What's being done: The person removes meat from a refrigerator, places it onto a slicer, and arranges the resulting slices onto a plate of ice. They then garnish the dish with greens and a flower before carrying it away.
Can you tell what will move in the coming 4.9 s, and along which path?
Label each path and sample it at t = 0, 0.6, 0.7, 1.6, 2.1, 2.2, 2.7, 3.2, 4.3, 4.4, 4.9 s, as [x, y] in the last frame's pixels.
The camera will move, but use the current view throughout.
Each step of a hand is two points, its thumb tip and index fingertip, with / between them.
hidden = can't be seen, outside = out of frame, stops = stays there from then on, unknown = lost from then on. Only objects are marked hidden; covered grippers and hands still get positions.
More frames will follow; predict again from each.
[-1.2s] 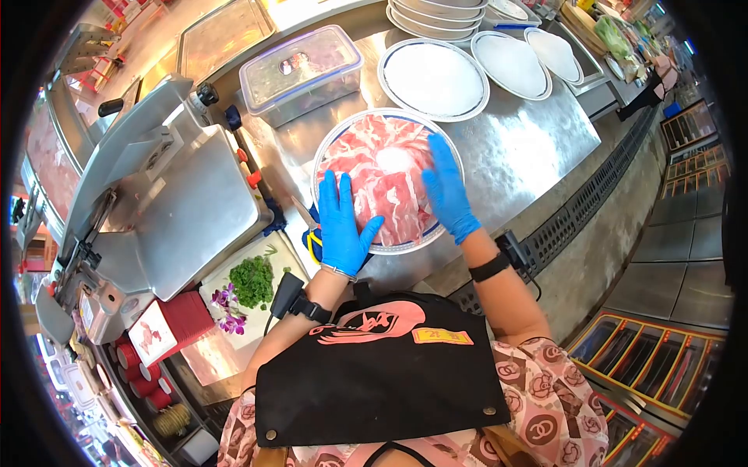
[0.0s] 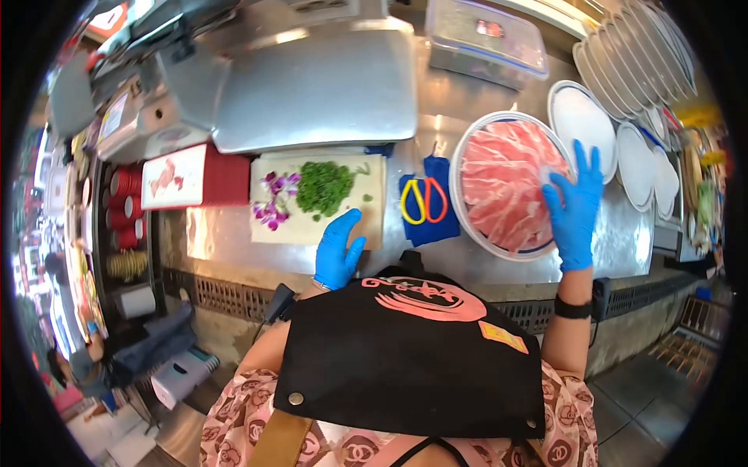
green parsley sprig: [361, 170] [354, 175] [346, 172] [331, 210] [297, 216] [289, 219] [272, 207] hidden [559, 175] [555, 173] [550, 165]
purple orchid flower: [288, 183] [288, 183] [288, 183] [288, 183] [288, 183] [288, 183] [248, 188] [338, 209] [571, 182] [565, 181] [549, 182]
left hand: [362, 240]/[357, 216] [315, 237]/[319, 228] [314, 238]/[319, 229] [323, 215]/[325, 211] [291, 229]/[296, 221] [282, 229]/[287, 221] [265, 219]/[269, 214] [318, 218]/[317, 206] [443, 215]/[453, 207] [438, 214]/[448, 208] [445, 163]/[450, 152]
right hand: [548, 185]/[556, 178] [368, 174]/[367, 172] [364, 172]/[364, 173] [326, 227]/[331, 222] [320, 194]/[322, 181] [286, 190]/[283, 180] [261, 190]/[259, 189] [325, 216]/[322, 213] [580, 188]/[580, 180] [574, 185]/[575, 179] [593, 198]/[599, 188]

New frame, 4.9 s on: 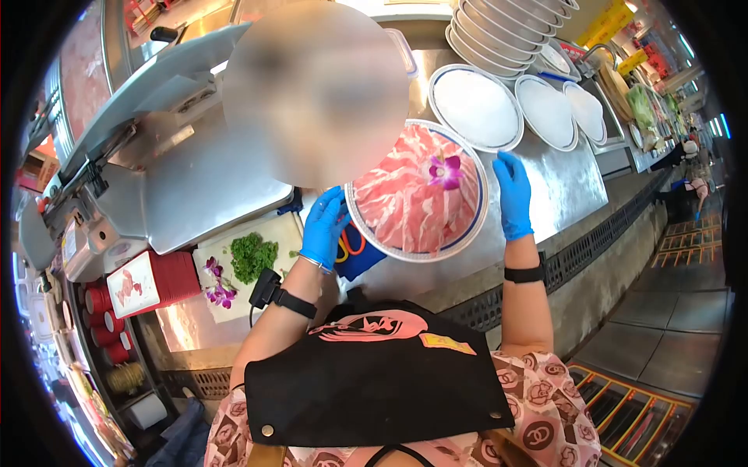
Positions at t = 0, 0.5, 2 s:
plate of sliced meat on ice: [417, 191] [421, 200] [81, 332]
green parsley sprig: [438, 156] [433, 181] hidden
purple orchid flower: [444, 172] [439, 195] [70, 321]
left hand: [334, 200]/[339, 188] [344, 204]/[367, 196] [93, 372]/[92, 354]
right hand: [494, 166]/[498, 153] [494, 189]/[481, 175] [65, 293]/[69, 299]

